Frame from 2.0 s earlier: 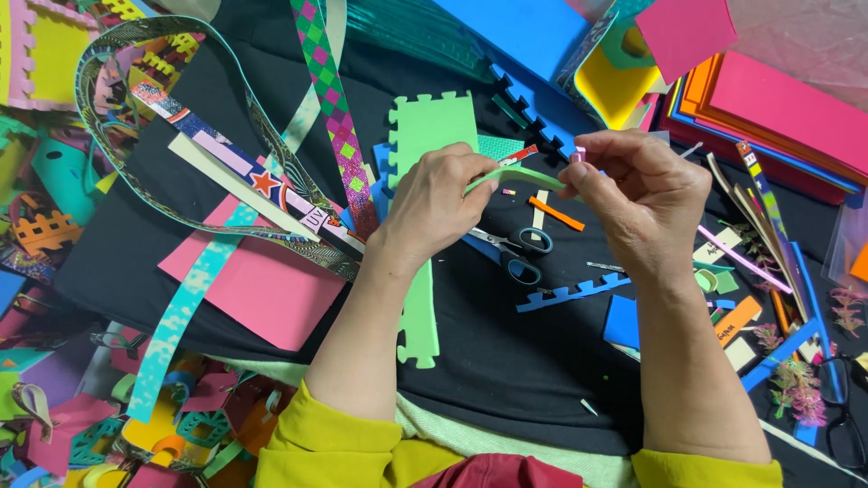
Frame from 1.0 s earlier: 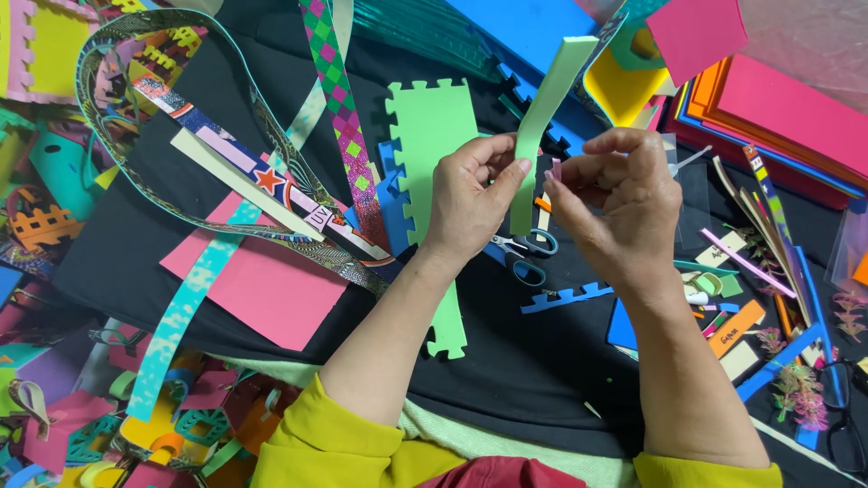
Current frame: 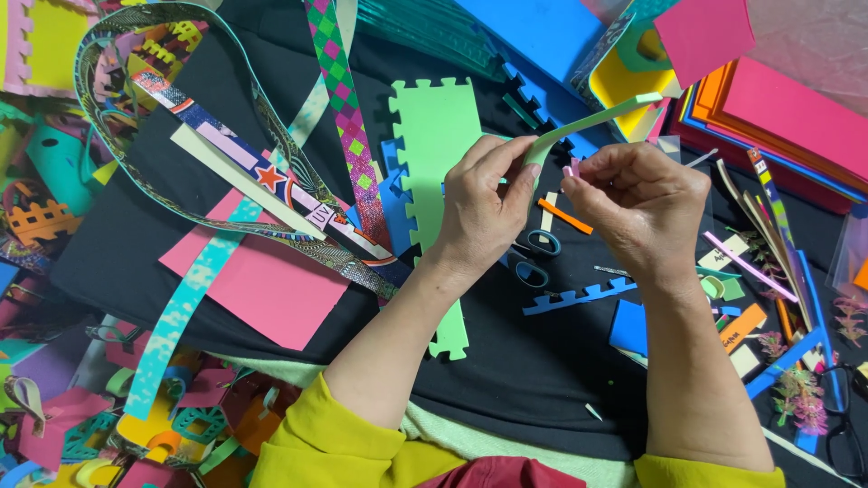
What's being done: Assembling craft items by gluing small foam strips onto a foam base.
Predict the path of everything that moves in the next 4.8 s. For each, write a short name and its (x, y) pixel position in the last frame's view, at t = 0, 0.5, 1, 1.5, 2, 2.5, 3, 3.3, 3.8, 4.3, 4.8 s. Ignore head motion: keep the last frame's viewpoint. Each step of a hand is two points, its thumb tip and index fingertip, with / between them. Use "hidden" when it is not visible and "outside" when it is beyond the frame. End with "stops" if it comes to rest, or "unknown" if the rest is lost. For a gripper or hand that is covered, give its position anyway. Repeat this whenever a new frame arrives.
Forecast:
long light green foam strip: (559, 133) (553, 124) (555, 126) (565, 131) (566, 133) (569, 135) (570, 136) (570, 137) (569, 139) (580, 142) (542, 127)
small pink foam loop: (571, 169) (562, 157) (553, 160) (554, 159) (557, 158) (558, 158) (558, 160) (558, 160) (558, 163) (555, 163) (531, 143)
left hand: (539, 165)/(536, 136) (544, 168)/(537, 142) (547, 166)/(539, 145) (548, 171)/(546, 143) (549, 173)/(549, 147) (550, 172)/(551, 148) (548, 173)/(552, 147) (547, 174)/(551, 148) (549, 178)/(552, 152) (549, 166)/(552, 143) (509, 145)/(509, 113)
right hand: (562, 177)/(576, 169) (561, 164)/(570, 155) (551, 164)/(567, 146) (551, 165)/(567, 145) (558, 162)/(569, 147) (557, 160)/(571, 149) (557, 163)/(571, 150) (558, 162)/(571, 150) (556, 163)/(571, 148) (662, 161)/(672, 124) (597, 192)/(599, 166)

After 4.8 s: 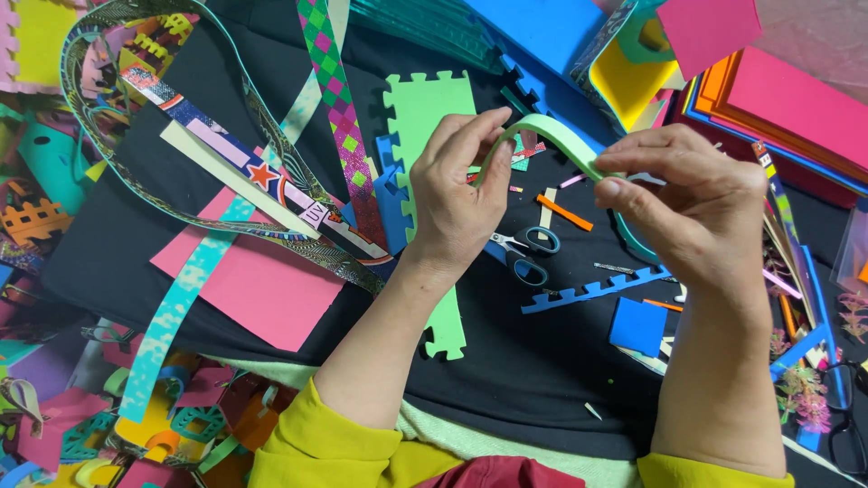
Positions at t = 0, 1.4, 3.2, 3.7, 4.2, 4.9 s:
long light green foam strip: (540, 123) (549, 132) (455, 47) (490, 57) (493, 59) (547, 82)
small pink foam loop: (529, 140) (544, 150) (465, 58) (498, 71) (503, 71) (539, 107)
thin teal patterned foam strip: hidden (721, 289) (721, 289) (721, 289) (697, 266) (665, 234)
left hand: (506, 142)/(505, 109) (533, 156)/(526, 127) (463, 124)/(463, 98) (488, 131)/(478, 106) (492, 132)/(484, 109) (522, 174)/(522, 138)
right hand: (597, 190)/(598, 163) (549, 181)/(555, 139) (693, 135)/(709, 128) (842, 211)/(844, 199) (633, 270)/(624, 275) (646, 176)/(654, 151)

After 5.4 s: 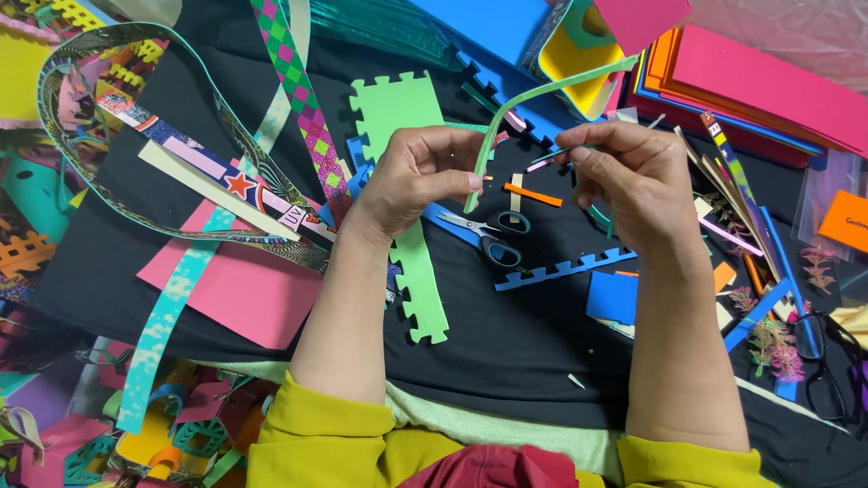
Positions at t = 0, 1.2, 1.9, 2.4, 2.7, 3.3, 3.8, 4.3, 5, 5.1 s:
long light green foam strip: (518, 99) (529, 124) (522, 114) (524, 113) (533, 122) (528, 113) (529, 116) (532, 118) (539, 118) (539, 117)
small pink foam loop: (514, 121) (529, 139) (522, 133) (522, 131) (525, 141) (526, 132) (527, 134) stops
thin teal patterned foam strip: (567, 152) (566, 153) (578, 188) (583, 190) (602, 195) (610, 160) (604, 171) (588, 196) (564, 139) (564, 138)
right hand: (574, 154)/(560, 138) (560, 148)/(544, 130) (604, 166)/(560, 126) (573, 176)/(563, 134) (582, 167)/(584, 146) (608, 168)/(598, 120) (590, 129)/(604, 111) (583, 131)/(601, 99) (576, 141)/(581, 109) (576, 141)/(580, 109)

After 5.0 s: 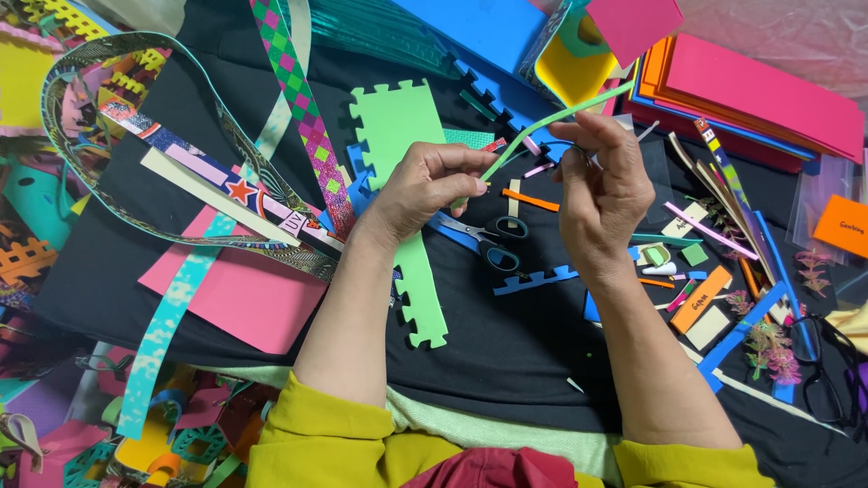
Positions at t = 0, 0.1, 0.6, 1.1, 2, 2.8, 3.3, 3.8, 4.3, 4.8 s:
long light green foam strip: (537, 125) (537, 124) (532, 124) (529, 120) (526, 110) (513, 100) (513, 100) (529, 131) (547, 253) (550, 249)
small pink foam loop: (530, 145) (530, 144) (529, 140) (528, 136) (522, 128) (506, 118) (506, 119) (523, 146) (540, 246) (542, 242)
thin teal patterned foam strip: (562, 145) (561, 144) (559, 155) (548, 164) (513, 136) (475, 139) (475, 139) (509, 177) (543, 216) (543, 216)
small curled light green foam scrap: (655, 255) (655, 255) (655, 255) (655, 255) (655, 255) (654, 255) (661, 242) (551, 263) stops
left hand: (487, 190)/(503, 161) (486, 187)/(503, 158) (489, 182)/(502, 149) (484, 177)/(496, 143) (478, 168)/(494, 139) (457, 144)/(472, 127) (458, 145)/(472, 125) (475, 161)/(490, 146) (483, 168)/(499, 166) (505, 225)/(517, 205)
right hand: (574, 147)/(578, 116) (573, 148)/(577, 116) (572, 145)/(574, 123) (559, 150)/(574, 130) (673, 234)/(702, 234) (639, 256)/(654, 231) (653, 243)/(657, 221) (601, 212)/(618, 201) (595, 197)/(573, 154) (563, 237)/(551, 220)

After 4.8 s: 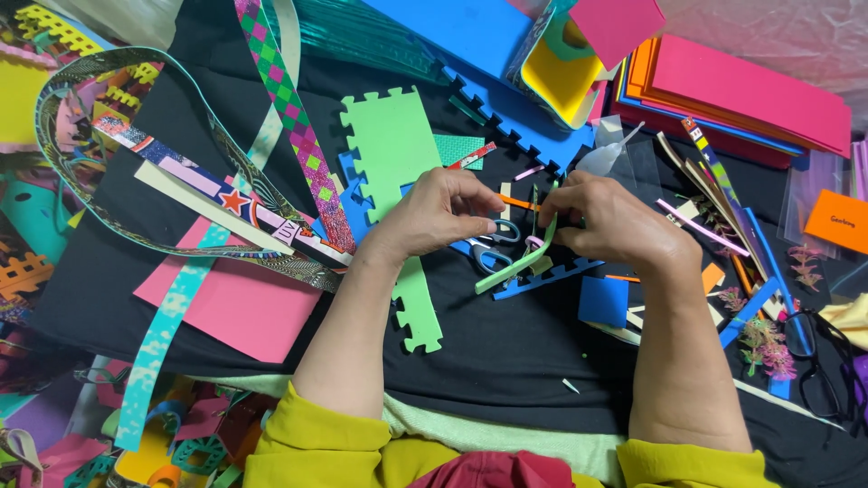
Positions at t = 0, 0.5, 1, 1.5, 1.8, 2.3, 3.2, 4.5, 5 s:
long light green foam strip: (541, 249) (556, 240) (559, 197) (558, 189) (554, 177) (559, 180) (565, 176) (582, 179) (547, 198)
small pink foam loop: (533, 243) hidden hidden hidden hidden hidden hidden (569, 197) (542, 213)
thin teal patterned foam strip: (534, 217) (547, 228) (563, 241) (557, 231) (551, 204) (546, 203) (551, 192) (544, 173) (535, 184)
left hand: (496, 227)/(507, 207) (533, 207)/(565, 200) (516, 203)/(557, 209) (513, 182)/(548, 184) (534, 211)/(547, 201) (512, 210)/(544, 190) (504, 189)/(513, 169) (523, 192)/(527, 164) (520, 192)/(534, 177)
right hand: (554, 237)/(542, 221) (590, 248)/(587, 250) (591, 203)/(589, 232) (584, 194)/(593, 223) (585, 186)/(592, 214) (586, 188)/(594, 217) (587, 184)/(597, 212) (556, 224)/(554, 239) (533, 241)/(534, 253)

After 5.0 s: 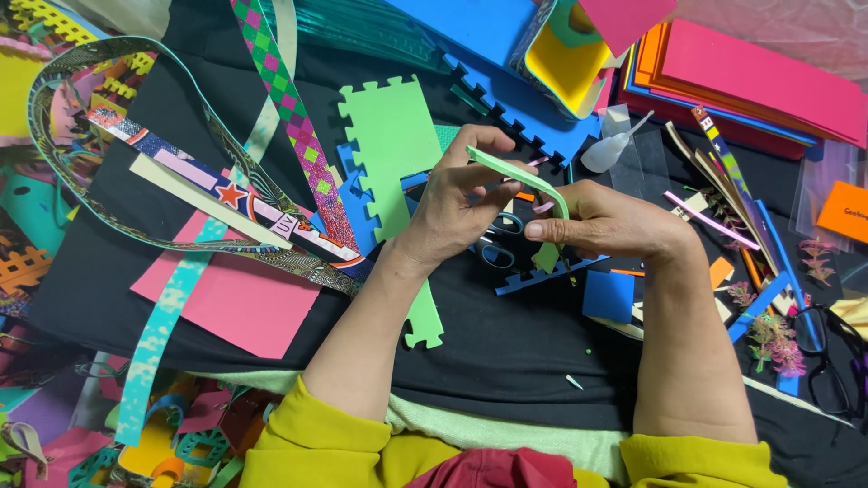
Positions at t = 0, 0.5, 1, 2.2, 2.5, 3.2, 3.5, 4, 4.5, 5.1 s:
long light green foam strip: (549, 190) (571, 163) (558, 135) (560, 129) (562, 134) (568, 142) (567, 141) (567, 142) (572, 141) (575, 140)
small pink foam loop: (544, 206) (563, 179) (547, 153) (551, 148) (555, 147) hidden hidden hidden hidden hidden
thin teal patterned foam strip: (537, 176) (537, 159) (537, 163) (527, 163) (532, 166) (533, 179) (531, 185) (528, 191) (538, 187) (539, 181)
left hand: (522, 184)/(535, 168) (504, 172)/(516, 156) (534, 191)/(542, 172) (512, 195)/(522, 171) (509, 190)/(522, 168) (509, 199)/(527, 175) (515, 207)/(533, 182) (510, 190)/(533, 185) (521, 203)/(528, 193) (525, 196)/(530, 183)
right hand: (534, 235)/(536, 247) (560, 222)/(570, 224) (534, 194)/(532, 200) (543, 163)/(545, 183) (569, 155)/(564, 165) (552, 166)/(547, 148) (546, 171)/(548, 159) (546, 176)/(551, 163) (549, 176)/(556, 164) (548, 173)/(557, 157)

